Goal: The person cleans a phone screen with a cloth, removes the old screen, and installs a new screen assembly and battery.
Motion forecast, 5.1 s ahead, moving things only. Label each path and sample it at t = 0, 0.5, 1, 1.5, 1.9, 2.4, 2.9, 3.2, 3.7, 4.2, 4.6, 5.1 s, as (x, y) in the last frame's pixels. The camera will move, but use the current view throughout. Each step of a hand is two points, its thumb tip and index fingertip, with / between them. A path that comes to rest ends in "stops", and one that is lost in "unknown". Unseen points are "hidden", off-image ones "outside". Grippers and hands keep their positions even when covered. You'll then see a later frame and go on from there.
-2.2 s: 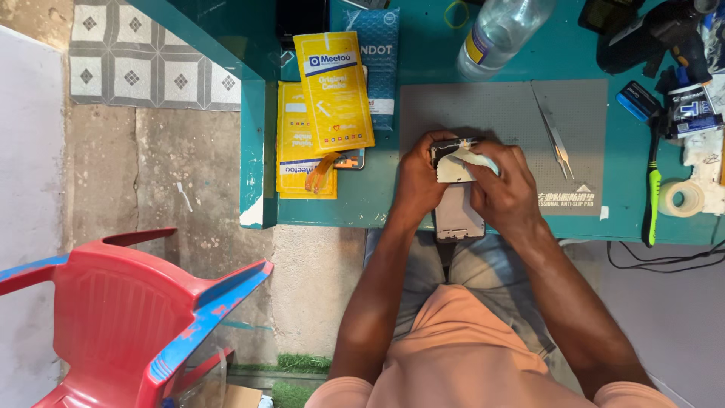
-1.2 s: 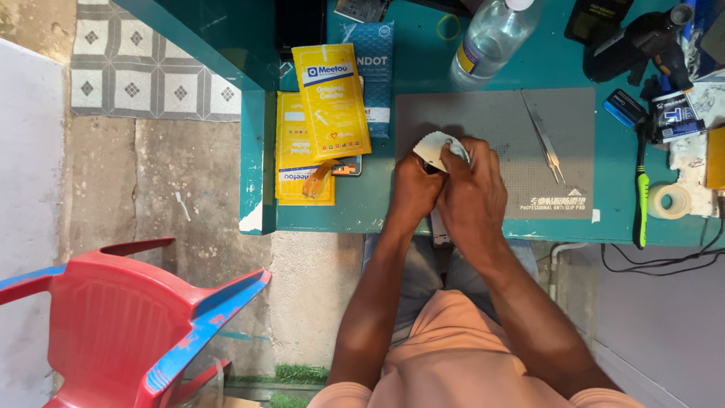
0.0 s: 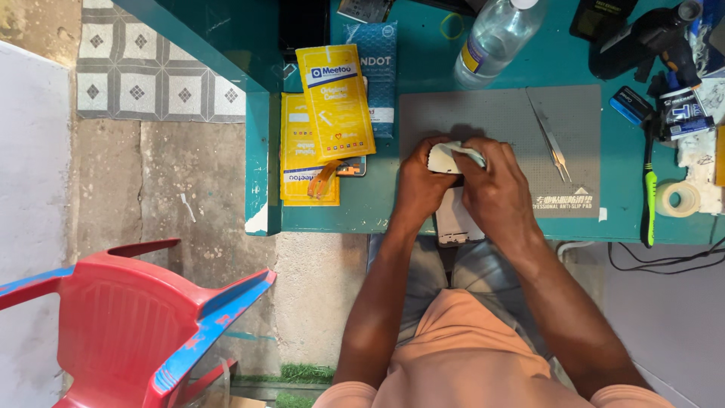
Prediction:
opened phone body with black frame: (455, 197) (456, 197) (457, 196) (457, 191) (458, 191) (501, 224) (559, 273) (582, 287) (517, 296) (519, 249) (509, 221) (510, 109)
pale blue cleaning cloth: (452, 156) (453, 157) (454, 155) (538, 150) (529, 155) (528, 148) (526, 148) (521, 147) (524, 141) (520, 136) (523, 124) (541, 122)
left hand: (460, 170)/(450, 142) (461, 170)/(450, 145) (461, 167)/(449, 143) (469, 162)/(451, 144) (471, 162)/(453, 145) (515, 213)/(492, 188) (578, 264)/(551, 232) (572, 283)/(572, 272) (520, 295)/(509, 283) (539, 205)/(513, 176) (526, 164)/(499, 140) (537, 28)/(509, 8)
right hand: (473, 174)/(454, 150) (474, 174)/(456, 153) (473, 169)/(456, 151) (529, 149)/(533, 136) (518, 156)/(521, 147) (519, 153)/(517, 147) (520, 148)/(520, 142) (515, 149)/(515, 140) (517, 146)/(518, 135) (510, 148)/(512, 136) (505, 159)/(512, 139) (507, 158)/(512, 138)

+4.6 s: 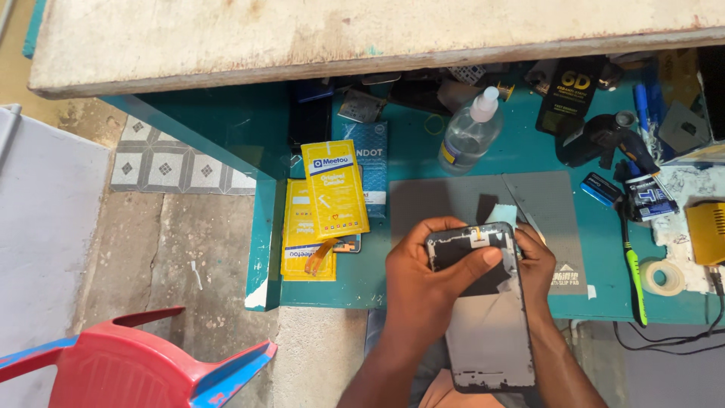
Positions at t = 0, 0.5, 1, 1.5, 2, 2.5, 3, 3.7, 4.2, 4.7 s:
opened phone body with black frame: (483, 307) (474, 208) (489, 276) (490, 289) (494, 303) (517, 327) hidden hidden (484, 307) (444, 242)
pale blue cleaning cloth: (503, 215) (519, 214) (513, 212) (508, 211) (503, 210) (499, 228) (499, 227) (496, 227) (497, 217) (502, 223)
left hand: (491, 255)/(469, 234) (485, 151)/(465, 134) (507, 218)/(485, 193) (510, 233)/(484, 206) (515, 248)/(490, 216) (542, 331)/(503, 294) (518, 368)/(502, 347) (508, 365)/(489, 330) (496, 273)/(469, 243) (449, 209)/(434, 194)
right hand: (490, 246)/(495, 228) (492, 246)/(495, 227) (490, 249)/(489, 240) (512, 239)/(503, 239) (508, 243)/(504, 241) (495, 234)/(495, 224) (494, 231)/(494, 220) (492, 230)/(491, 220) (494, 235)/(492, 225) (497, 228)/(499, 224)

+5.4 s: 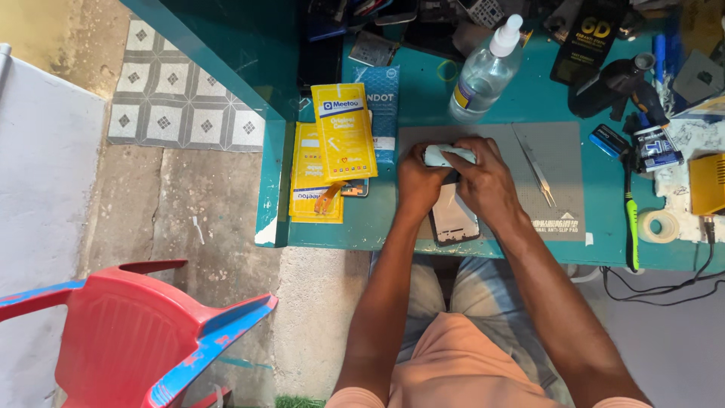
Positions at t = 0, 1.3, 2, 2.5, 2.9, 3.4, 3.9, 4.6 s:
opened phone body with black frame: (452, 199) (447, 191) (455, 192) (471, 185) (469, 182) (468, 184) (468, 184) (472, 179)
pale blue cleaning cloth: (446, 155) (604, 141) stops
right hand: (469, 173)/(443, 151) (567, 182)/(584, 154) (477, 199)/(480, 184) (497, 192)/(496, 181) (491, 197)/(492, 182) (489, 198)/(491, 182) (491, 200)/(491, 184) (487, 201)/(490, 189)

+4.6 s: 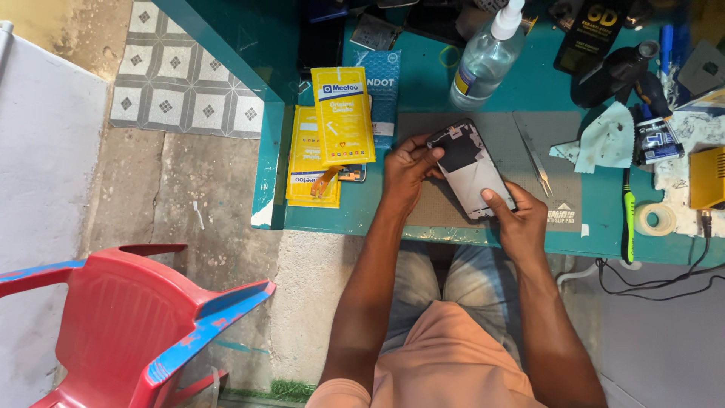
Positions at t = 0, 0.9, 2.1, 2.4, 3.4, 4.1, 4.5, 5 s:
opened phone body with black frame: (470, 170) (474, 169) (343, 251) (348, 249) (439, 193) (444, 165) stops
screen assembly with orange flex cable: (351, 172) (351, 172) (346, 160) (369, 155) (516, 189) (564, 197) (553, 206) (550, 214)
left hand: (440, 152)/(437, 139) (454, 164)/(460, 153) (325, 241)/(329, 225) (330, 240)/(334, 222) (429, 183)/(432, 172) (433, 161)/(435, 153) stops
right hand: (484, 193)/(487, 181) (488, 192)/(492, 176) (353, 158)/(357, 150) (385, 145)/(382, 148) (523, 241)/(507, 197) (506, 243)/(572, 195) (499, 242)/(556, 195) (501, 255)/(557, 209)

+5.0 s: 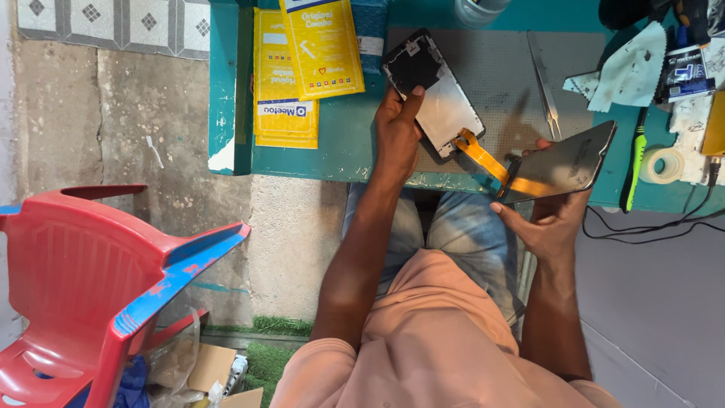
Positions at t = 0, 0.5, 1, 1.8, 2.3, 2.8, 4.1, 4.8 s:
screen assembly with orange flex cable: (558, 163) (554, 164) (552, 162) (549, 155) (533, 159) (532, 146) (568, 149) (536, 153)
left hand: (419, 90)/(424, 79) (420, 91)/(424, 77) (420, 91)/(423, 78) (419, 96)/(421, 79) (428, 99)/(425, 82) (454, 127)/(428, 79) (466, 140)/(426, 84) (458, 141)/(415, 85)
right hand: (494, 208)/(566, 156) (494, 210)/(559, 157) (491, 212)/(556, 156) (490, 206)/(556, 147) (488, 203)/(546, 150) (490, 185)/(554, 123) (517, 164)/(643, 136) (544, 158)/(595, 132)

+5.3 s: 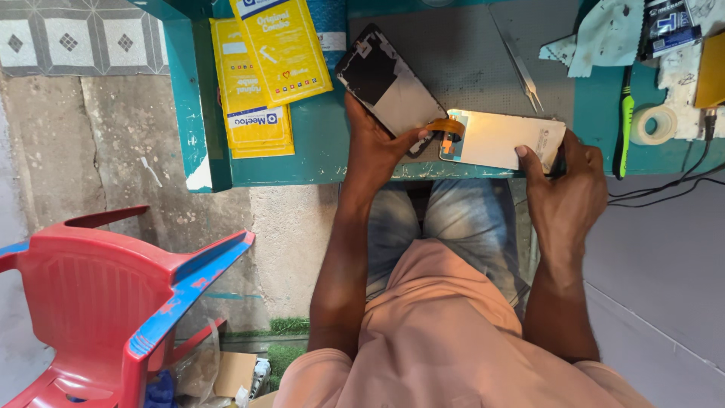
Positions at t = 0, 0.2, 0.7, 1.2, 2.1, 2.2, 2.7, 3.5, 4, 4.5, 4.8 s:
opened phone body with black frame: (391, 88) (392, 89) (390, 86) (390, 87) (392, 84) (390, 84) (398, 86) (392, 81) (425, 74) (434, 90) (432, 100)
screen assembly with orange flex cable: (502, 141) (501, 140) (520, 141) (512, 141) (506, 136) (507, 136) (509, 137) (515, 138) (525, 142) stops
left hand: (427, 130)/(372, 76) (427, 130)/(373, 77) (424, 128)/(373, 78) (406, 120)/(374, 76) (403, 126)/(371, 79) (402, 125)/(365, 78) (406, 128)/(373, 80) (406, 126)/(376, 77) (428, 129)/(416, 89) (421, 126)/(432, 114) (419, 127)/(431, 111)
right hand: (518, 153)/(561, 130) (518, 151)/(562, 130) (439, 149)/(432, 130) (434, 139)/(425, 127) (434, 142)/(426, 130) (435, 142)/(427, 131) (422, 139)/(421, 123) (423, 142)/(427, 120) (423, 151)/(463, 66) (421, 154)/(458, 77) (420, 158)/(453, 84)

